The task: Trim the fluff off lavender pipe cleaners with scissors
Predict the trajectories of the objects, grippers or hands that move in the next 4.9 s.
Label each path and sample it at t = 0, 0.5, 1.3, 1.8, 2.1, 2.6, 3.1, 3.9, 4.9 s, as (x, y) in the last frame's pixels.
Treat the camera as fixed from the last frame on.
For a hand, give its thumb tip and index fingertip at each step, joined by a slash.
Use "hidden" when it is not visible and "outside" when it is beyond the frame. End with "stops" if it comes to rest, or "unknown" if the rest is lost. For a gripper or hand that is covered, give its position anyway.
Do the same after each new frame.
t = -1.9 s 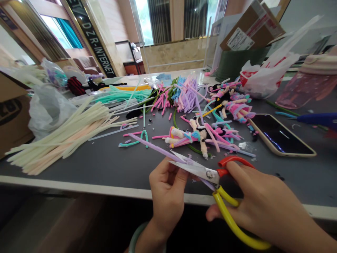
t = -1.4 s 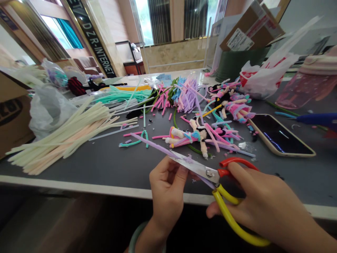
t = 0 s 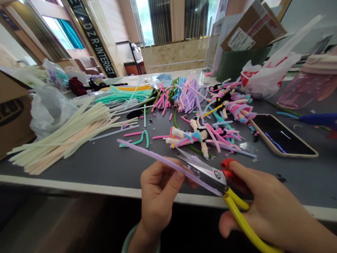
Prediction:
lavender pipe cleaner: (171, 164) (170, 163) (171, 161) (170, 160) (169, 160) (169, 160) (170, 159) (171, 158) (171, 157)
left hand: (186, 168)/(188, 172) (186, 169)/(192, 170) (190, 169)/(190, 170) (187, 166)/(188, 169) (186, 164)/(187, 167) (185, 164)/(188, 168) (185, 164)/(188, 166) (193, 167)/(199, 175) (190, 165)/(197, 169)
right hand: (205, 212)/(224, 181) (204, 211)/(221, 177) (208, 201)/(224, 179) (208, 213)/(227, 183) (209, 212)/(227, 184) (209, 209)/(230, 187) (211, 208)/(230, 186) (205, 215)/(223, 179) (208, 229)/(219, 179)

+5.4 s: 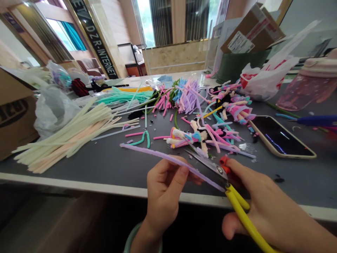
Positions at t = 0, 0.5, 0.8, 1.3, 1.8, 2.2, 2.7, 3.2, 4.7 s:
scissors with red and yellow handles: (224, 176) (218, 178) stops
left hand: (188, 165)/(193, 171) (185, 171)/(195, 167) (185, 171)/(191, 172) (186, 169)/(191, 168) (187, 166)/(189, 167) (185, 165)/(190, 166) (187, 168)/(191, 172) (191, 168)/(203, 173) (187, 166)/(192, 167)
right hand: (206, 214)/(219, 178) (205, 204)/(215, 169) (205, 207)/(220, 171) (205, 215)/(220, 173) (207, 216)/(222, 176) (207, 214)/(222, 179) (202, 203)/(220, 179) (202, 208)/(219, 177) (209, 210)/(221, 178)

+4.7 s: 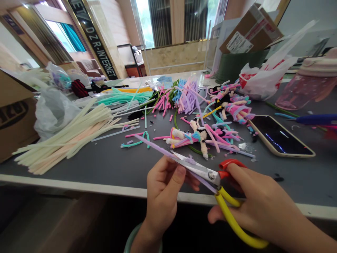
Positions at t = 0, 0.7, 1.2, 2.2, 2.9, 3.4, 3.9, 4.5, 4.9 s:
left hand: (187, 166)/(192, 166) (185, 166)/(191, 168) (187, 168)/(195, 167) (185, 165)/(191, 172) (183, 164)/(190, 171) (184, 164)/(189, 171) (183, 164)/(188, 171) (183, 162)/(189, 168) (190, 166)/(196, 175)
right hand: (209, 209)/(220, 178) (207, 209)/(219, 174) (205, 201)/(219, 175) (204, 216)/(222, 181) (206, 219)/(222, 181) (205, 217)/(222, 183) (207, 214)/(227, 187) (206, 214)/(225, 184) (206, 213)/(221, 177)

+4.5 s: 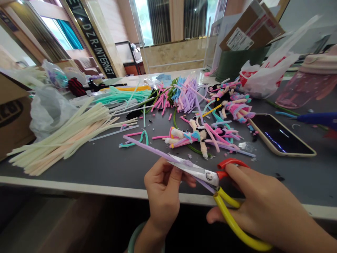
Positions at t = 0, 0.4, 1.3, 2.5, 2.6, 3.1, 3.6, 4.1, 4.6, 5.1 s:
lavender pipe cleaner: (170, 158) (171, 158) (170, 158) (171, 158) (171, 158) (173, 157) (176, 161) (177, 160) stops
left hand: (182, 163)/(188, 169) (189, 167)/(196, 177) (187, 164)/(193, 175) (190, 168)/(199, 180) (190, 167)/(199, 179) (192, 166)/(199, 178) (201, 173)/(210, 187) (200, 175)/(210, 187) (197, 176)/(209, 185) (196, 175)/(208, 184)
right hand: (206, 217)/(225, 185) (206, 216)/(221, 177) (207, 212)/(224, 181) (205, 213)/(221, 178) (206, 213)/(220, 177) (207, 211)/(225, 185) (206, 210)/(221, 177) stops

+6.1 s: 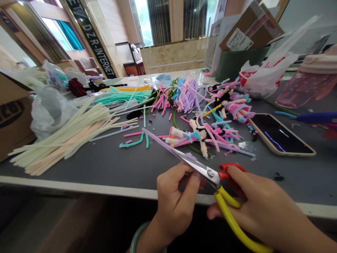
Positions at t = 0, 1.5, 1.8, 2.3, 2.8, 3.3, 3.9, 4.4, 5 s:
left hand: (198, 172)/(209, 183) (184, 161)/(185, 163) (185, 162)/(185, 164) (187, 164)/(185, 165) (190, 165)/(186, 165) (190, 164)/(184, 165) (193, 164)/(186, 165) (190, 164)/(185, 166) (194, 163)/(186, 163)
right hand: (207, 204)/(222, 181) (203, 215)/(223, 188) (203, 207)/(220, 178) (205, 200)/(218, 173) (203, 203)/(222, 176) (203, 207)/(223, 178) (207, 219)/(222, 181) (206, 216)/(225, 183) (208, 217)/(227, 187)

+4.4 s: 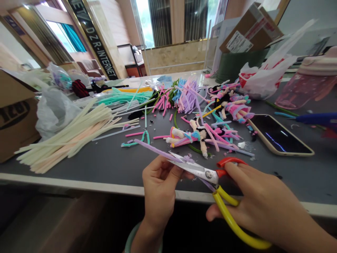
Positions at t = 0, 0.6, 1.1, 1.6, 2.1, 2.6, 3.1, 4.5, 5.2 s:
lavender pipe cleaner: (175, 160) (177, 160) (181, 162) (180, 161) (183, 161) (182, 162) (183, 164) (182, 161) (181, 161)
left hand: (190, 162)/(185, 164) (193, 161)/(185, 161) (197, 168)/(199, 173) (194, 166)/(196, 170) (196, 166)/(197, 167) (190, 163)/(193, 163) (193, 166)/(193, 168) (191, 164)/(190, 166) (189, 162)/(190, 166)
right hand: (205, 212)/(223, 181) (207, 212)/(226, 184) (203, 215)/(222, 173) (207, 217)/(222, 175) (208, 199)/(226, 179) (204, 207)/(222, 176) (205, 198)/(218, 168) (204, 201)/(224, 179) (207, 204)/(226, 181)

